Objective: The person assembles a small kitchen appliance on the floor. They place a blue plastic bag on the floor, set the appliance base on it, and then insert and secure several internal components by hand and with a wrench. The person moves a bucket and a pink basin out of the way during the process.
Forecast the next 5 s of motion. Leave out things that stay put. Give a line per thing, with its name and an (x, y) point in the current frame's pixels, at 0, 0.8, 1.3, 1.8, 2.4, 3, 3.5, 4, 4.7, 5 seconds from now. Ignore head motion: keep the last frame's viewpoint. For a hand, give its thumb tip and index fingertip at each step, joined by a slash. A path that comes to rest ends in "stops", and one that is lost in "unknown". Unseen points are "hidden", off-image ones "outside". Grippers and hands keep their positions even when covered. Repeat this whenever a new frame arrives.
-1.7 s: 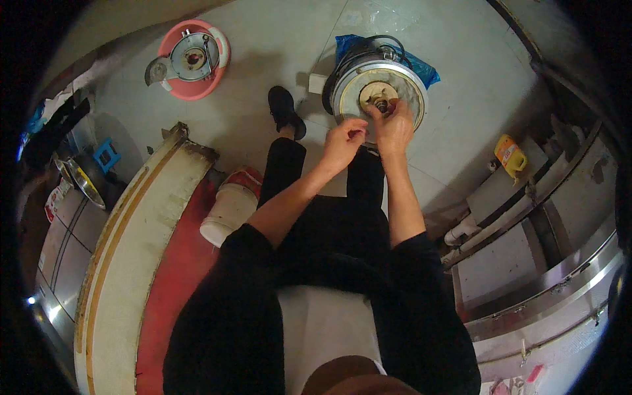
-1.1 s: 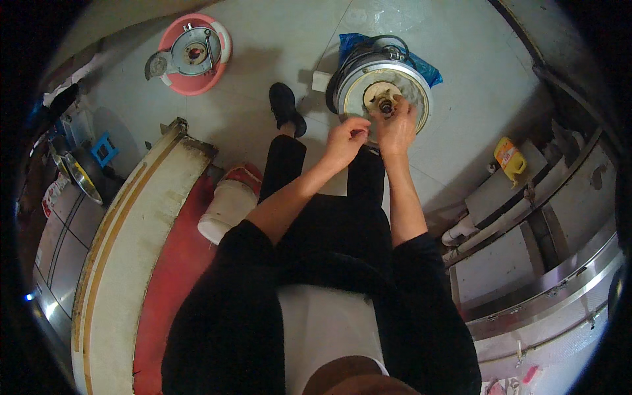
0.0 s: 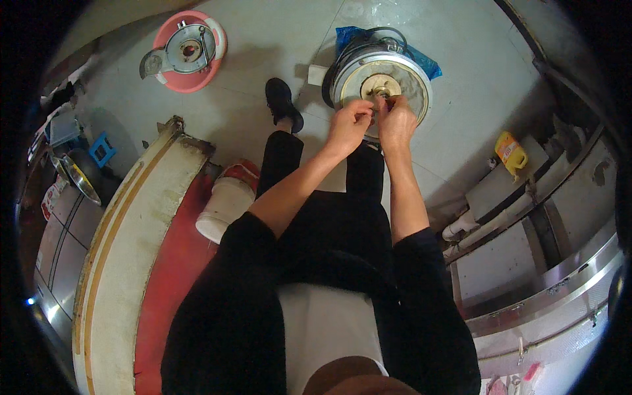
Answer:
brass flanged nut: (383, 98) (382, 97) (383, 99) (365, 125) (347, 120) (331, 115) (258, 122) (245, 99) (254, 107) (284, 117)
beige round grinding disc: (380, 91) (380, 91) (380, 91) (380, 91) (377, 91) (344, 146) (269, 136) (233, 126) (251, 123) (292, 136)
thin round metal plate: (152, 64) (152, 64) (152, 64) (152, 64) (152, 64) (152, 64) (152, 64) (159, 57) (187, 46) (368, 73)
left hand: (367, 116)/(370, 106) (362, 114)/(363, 102) (383, 100)/(379, 93) (357, 127)/(360, 120) (342, 123)/(348, 110) (321, 115)/(326, 112) (255, 122)/(262, 118) (237, 102)/(249, 97) (249, 108)/(257, 105) (275, 120)/(282, 116)
right hand: (381, 101)/(390, 99) (383, 100)/(386, 98) (396, 107)/(389, 96) (387, 108)/(397, 96) (373, 99)/(390, 73) (339, 166)/(364, 122) (230, 72)/(233, 63) (171, 50)/(180, 40) (218, 31)/(223, 28) (404, 73)/(404, 76)

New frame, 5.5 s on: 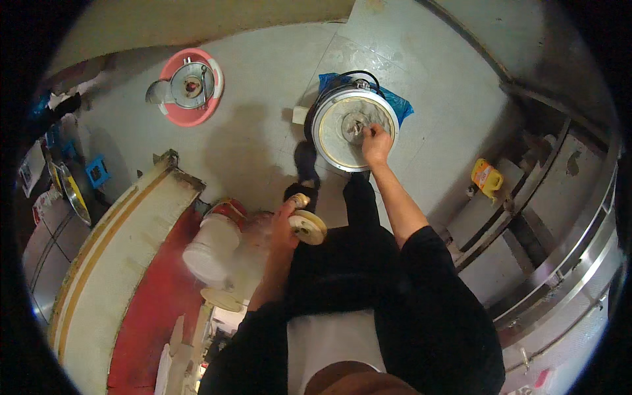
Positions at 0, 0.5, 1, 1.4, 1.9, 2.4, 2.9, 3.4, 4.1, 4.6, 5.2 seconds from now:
brass flanged nut: (299, 200) (313, 199) (310, 174) (315, 171) (312, 151) (308, 117) (306, 114) (314, 118) (312, 116) (313, 114) (305, 117)
beige round grinding disc: (308, 227) (314, 227) (322, 204) (335, 203) (346, 186) (351, 136) (354, 131) (362, 129) (359, 125) (360, 125) (354, 125)
left hand: (294, 204)/(301, 199) (306, 201)/(313, 195) (307, 177)/(309, 168) (306, 172)/(313, 154) (301, 157)/(309, 142) (314, 118)/(308, 112) (310, 115)/(310, 114) (321, 112)/(309, 112) (320, 111)/(310, 111) (320, 112)/(309, 111) (310, 114)/(299, 114)
right hand: (364, 129)/(368, 127) (363, 131)/(371, 122) (345, 173)/(352, 161) (354, 215)/(353, 204) (360, 192)/(366, 182) (361, 139)/(366, 134) (366, 135)/(369, 131) (370, 128)/(381, 120) (352, 135)/(373, 108) (351, 134)/(369, 111) (347, 139)/(360, 112)

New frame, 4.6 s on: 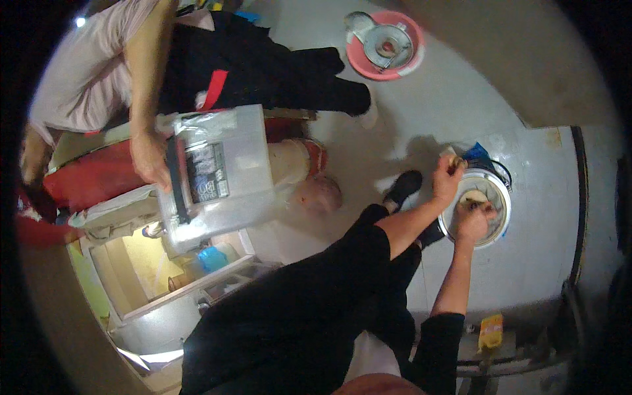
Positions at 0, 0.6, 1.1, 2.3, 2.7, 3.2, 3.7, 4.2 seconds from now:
brass flanged nut: (455, 163) (451, 159) (452, 160) (450, 160) (443, 157) (465, 205) stops
left hand: (461, 167)/(454, 158) (456, 161)/(449, 153) (456, 161)/(450, 155) (455, 163)/(449, 153) (449, 160)/(446, 152) (460, 211)/(468, 198) (464, 204)/(468, 193) (466, 202)/(469, 191)
right hand: (462, 203)/(487, 202) (457, 204)/(483, 197) (457, 193)/(478, 196) (457, 195)/(486, 203) (454, 224)/(468, 222) (376, 274)/(379, 270) stops

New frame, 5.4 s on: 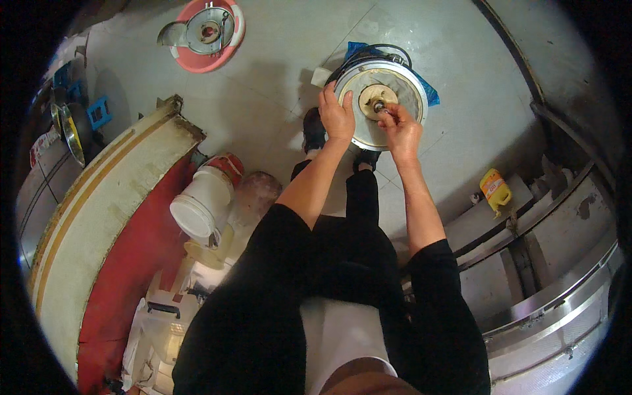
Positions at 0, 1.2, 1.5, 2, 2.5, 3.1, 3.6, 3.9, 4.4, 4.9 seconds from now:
brass flanged nut: (379, 106) (380, 107) (393, 108) (401, 101) (403, 100) (378, 107) (379, 106) (379, 107) (383, 98) (392, 118)
left hand: (351, 92)/(333, 83) (352, 94)/(335, 83) (368, 94)/(350, 83) (380, 91)/(363, 77) (381, 89)/(364, 75) (353, 95)/(336, 84) (353, 94)/(335, 83) (355, 96)/(337, 84) (358, 98)/(341, 86) (228, 46)/(228, 44)
right hand: (384, 114)/(386, 105) (382, 115)/(384, 103) (393, 112)/(399, 105) (406, 106)/(411, 99) (411, 108)/(413, 96) (379, 116)/(386, 106) (381, 120)/(386, 113) (381, 118)/(386, 111) (384, 111)/(387, 106) (399, 132)/(399, 119)

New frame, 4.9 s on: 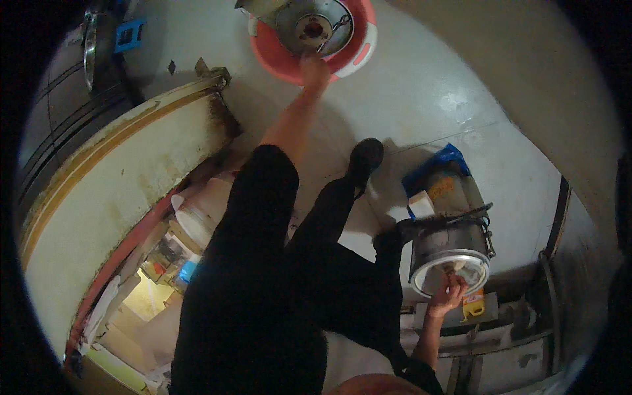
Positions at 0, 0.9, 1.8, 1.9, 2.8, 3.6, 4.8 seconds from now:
brass flanged nut: (448, 269) (453, 272) (445, 255) (445, 254) (445, 255) (443, 253) (441, 248)
steel wrench: (331, 38) (413, 270) (439, 289) (438, 287) (429, 286) (428, 276) (434, 267)
left hand: (322, 59)/(323, 55) (373, 257)/(373, 273) (434, 242)/(438, 230) (430, 240)/(431, 229) (424, 250)/(414, 232) (415, 248)/(408, 235) (419, 236)/(416, 225)
right hand: (445, 278)/(453, 273) (412, 288)/(418, 276) (427, 276)/(414, 274) (425, 275)/(411, 276) (421, 285)/(409, 285) (416, 283)/(413, 283) (430, 283)/(429, 283)

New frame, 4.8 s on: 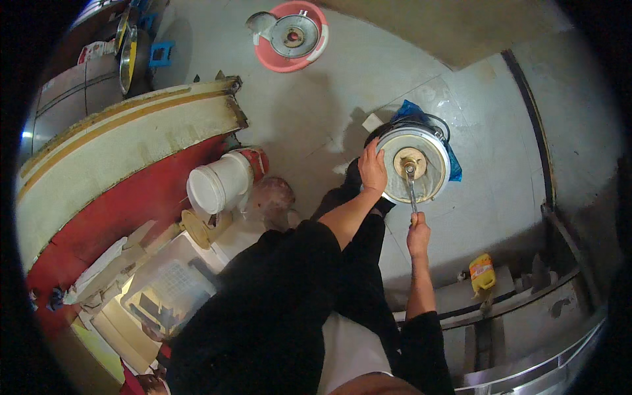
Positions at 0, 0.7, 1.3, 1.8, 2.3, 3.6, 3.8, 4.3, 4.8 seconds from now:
brass flanged nut: (410, 168) (397, 158) hidden hidden hidden hidden hidden hidden hidden
steel wrench: (413, 196) (358, 107) (299, 65) stops
metal grinder cover with spout: (294, 37) (294, 37) (297, 35) (304, 33) (339, 68) (422, 185) (423, 180) stops
left hand: (383, 152)/(376, 140) (356, 179)/(357, 172) (358, 148)/(356, 140) (349, 137)/(349, 130) (332, 131)/(346, 132) (396, 183)/(391, 145) (400, 176)/(395, 140) (402, 169)/(394, 134) (423, 152)/(406, 135)
right hand: (413, 214)/(414, 218) (360, 128)/(359, 130) (294, 54)/(306, 53) (302, 34)/(314, 34) (357, 59)/(354, 61) (444, 221)/(442, 218) (444, 216)/(441, 215) (435, 216)/(428, 221) (445, 131)/(451, 142)

